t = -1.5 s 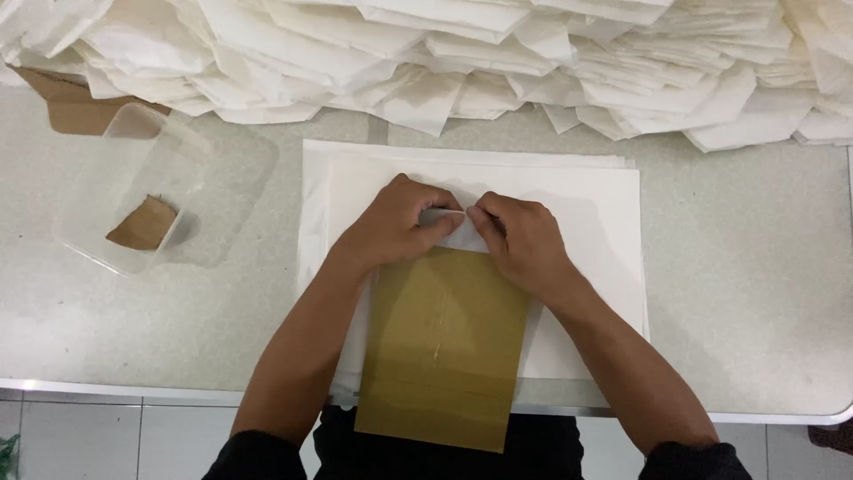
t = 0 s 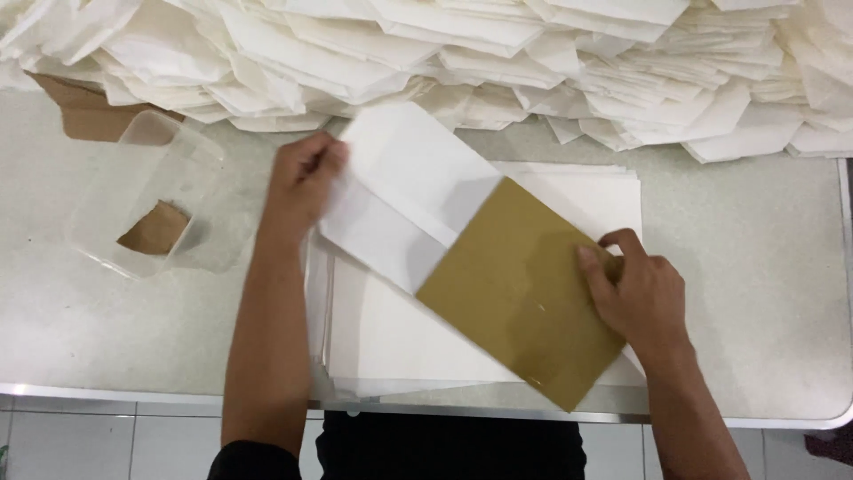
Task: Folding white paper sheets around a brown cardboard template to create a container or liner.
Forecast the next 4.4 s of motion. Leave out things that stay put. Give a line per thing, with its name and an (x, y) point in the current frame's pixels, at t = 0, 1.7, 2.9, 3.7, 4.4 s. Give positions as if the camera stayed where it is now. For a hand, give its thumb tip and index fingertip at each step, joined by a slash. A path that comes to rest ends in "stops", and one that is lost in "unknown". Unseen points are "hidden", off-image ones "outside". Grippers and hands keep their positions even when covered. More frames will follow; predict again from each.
brown cardboard folding template: (522, 291) (563, 311) stops
folded white paper liner: (407, 197) (472, 288) hidden (441, 104) outside
left hand: (339, 148)/(342, 171) (433, 194)/(423, 227) unknown
right hand: (580, 252)/(605, 252) (482, 180)/(496, 211) unknown

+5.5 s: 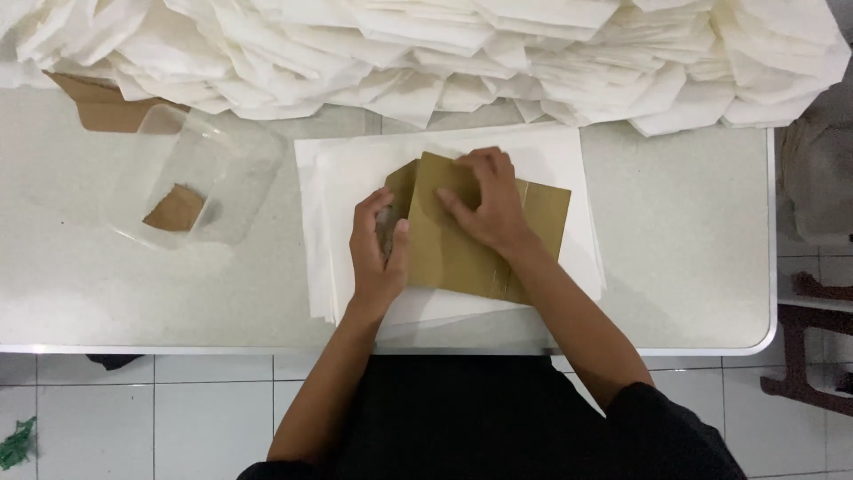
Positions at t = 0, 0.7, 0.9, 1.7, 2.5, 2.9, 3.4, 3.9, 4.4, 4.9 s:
brown cardboard folding template: (472, 232) (488, 254) (492, 244) (458, 167) (452, 188) (452, 183) (457, 171) (444, 167) (439, 154) (436, 153)
white paper sheet: (440, 296) (440, 296) (440, 296) (440, 296) (522, 235) (520, 236) (532, 234) (493, 230) (475, 242) (469, 245)
left hand: (401, 217)/(391, 194) (457, 239)/(447, 176) (473, 209)/(470, 188) (408, 158)/(398, 164) (408, 155)/(399, 154) (401, 145)/(394, 162) (403, 133)/(395, 149) (401, 134)/(394, 148) (407, 135)/(395, 152) (408, 140)/(396, 151)
right hand: (443, 189)/(458, 162) (566, 146)/(468, 181) (608, 128)/(484, 129) (525, 204)/(527, 162) (538, 182)/(559, 149) (539, 193)/(564, 155) (562, 220)/(587, 193) (475, 238)/(468, 210) (479, 215)/(475, 184) (448, 226)/(455, 186)

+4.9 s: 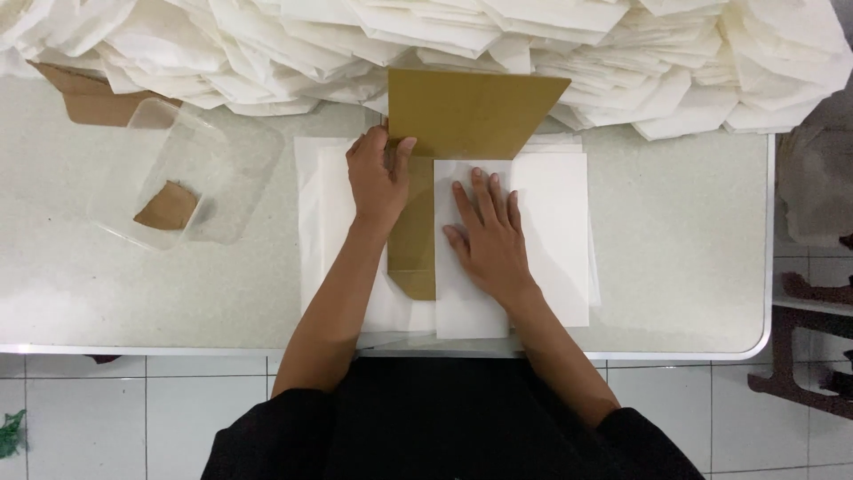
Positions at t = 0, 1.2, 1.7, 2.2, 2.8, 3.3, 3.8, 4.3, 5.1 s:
brown cardboard folding template: (437, 155) (441, 168) (451, 185) (462, 197) (465, 194) (455, 181) (455, 179) (457, 173) (459, 166)
white paper sheet: (467, 245) (477, 252) (491, 251) (521, 229) (517, 253) (491, 255) (493, 255) (492, 255) (491, 246)
left hand: (407, 138)/(394, 149) (416, 155)/(408, 134) (416, 161)/(410, 164) (415, 159)/(410, 163) (419, 162)/(412, 165) (421, 160)/(409, 166) (421, 162)/(411, 168) (418, 160)/(415, 166) (422, 151)/(417, 161)
right hand: (446, 226)/(454, 186) (464, 223)/(473, 187) (476, 215)/(487, 183) (493, 231)/(529, 167) (510, 224)/(514, 186) (477, 216)/(474, 192) (468, 232)/(473, 199) (465, 229)/(474, 191) (467, 213)/(480, 176)

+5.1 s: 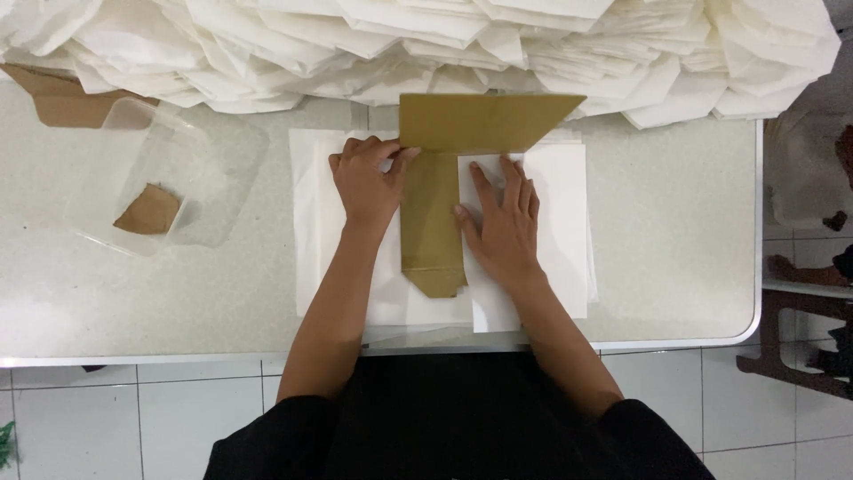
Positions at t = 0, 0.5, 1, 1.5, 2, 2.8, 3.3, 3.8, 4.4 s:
brown cardboard folding template: (450, 160) (451, 157) (462, 141) (465, 139) (467, 160) stops
white paper sheet: (485, 240) (484, 242) (492, 239) (493, 226) (554, 231) (558, 233) (551, 234) (556, 233) (530, 236)
left hand: (412, 145)/(407, 155) (418, 149)/(399, 140) (464, 206)/(466, 182) (449, 192)/(453, 169) (432, 181)/(404, 136) (420, 151)/(411, 124) (417, 140)/(406, 115) (419, 138)/(411, 126) (427, 136)/(417, 132)
right hand: (460, 208)/(472, 170) (498, 200)/(489, 166) (536, 169)/(540, 165) (466, 239)/(499, 170) (595, 204)/(618, 182) (581, 210)/(598, 194) (585, 199)/(596, 188) (583, 200)/(594, 185) (532, 206)/(536, 200)

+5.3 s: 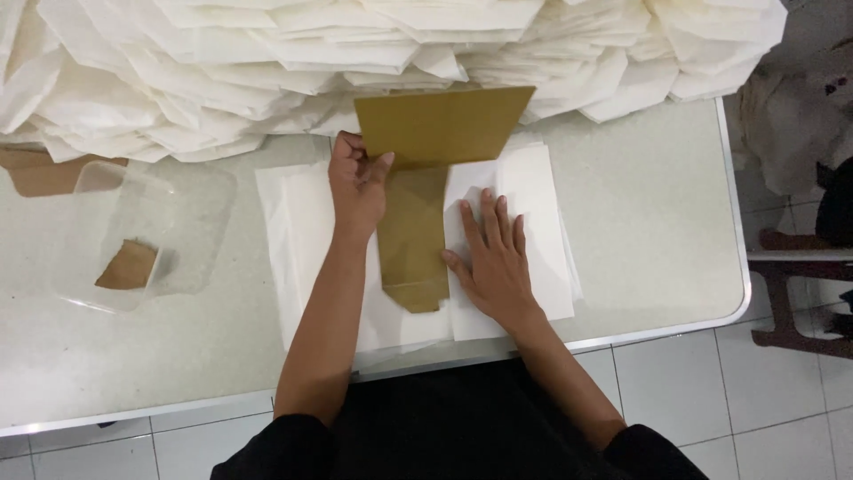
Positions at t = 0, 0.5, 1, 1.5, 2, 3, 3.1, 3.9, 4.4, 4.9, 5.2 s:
left hand: (387, 151)/(375, 149) (386, 149)/(372, 150) (404, 186)/(384, 159) (441, 224)/(439, 191) (444, 226)/(438, 189) (445, 224)/(439, 188) (443, 224)/(439, 188) (445, 228)/(439, 189) (370, 220)/(346, 187) (363, 237)/(344, 199) (342, 249)/(284, 216)
right hand: (445, 250)/(462, 205) (435, 253)/(453, 207) (440, 249)/(451, 208) (501, 183)/(507, 183) (504, 199)/(507, 202) (505, 207)/(510, 212) (502, 176)/(504, 181) (509, 261)/(513, 263) (459, 215)/(459, 185) (451, 212)/(461, 157) (452, 216)/(467, 154)

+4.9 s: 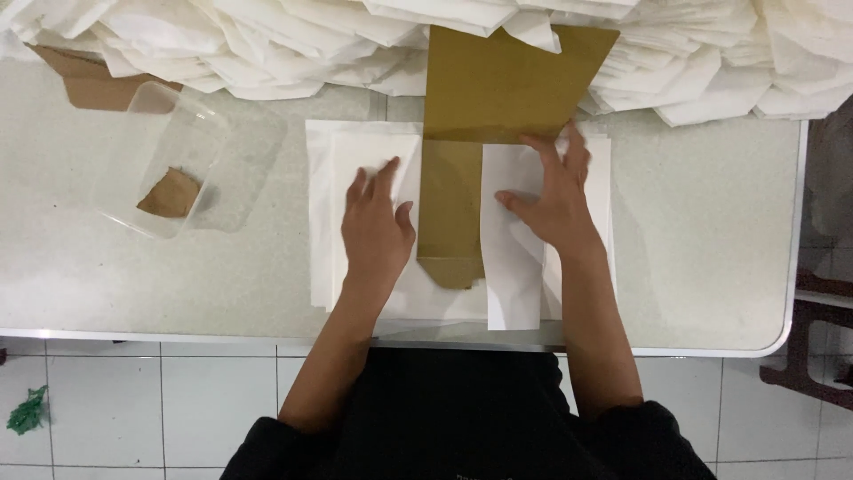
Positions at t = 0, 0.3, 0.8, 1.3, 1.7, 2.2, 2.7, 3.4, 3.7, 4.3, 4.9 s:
white paper sheet: (504, 232) (501, 233) (452, 237) (461, 239) (484, 239) stops
left hand: (403, 205)/(391, 163) (383, 213)/(329, 170) (362, 218)/(346, 200) (419, 220)/(408, 218) (479, 221)/(474, 217) (435, 201)/(431, 201) (414, 146)/(416, 151) (416, 162)/(413, 171) (413, 228)/(409, 234) (414, 217)/(408, 225) (417, 163)/(413, 170)
right hand: (499, 194)/(521, 138) (498, 199)/(527, 136) (498, 201)/(528, 138) (499, 200)/(528, 139) (502, 197)/(529, 141) (495, 170)/(528, 140) stops

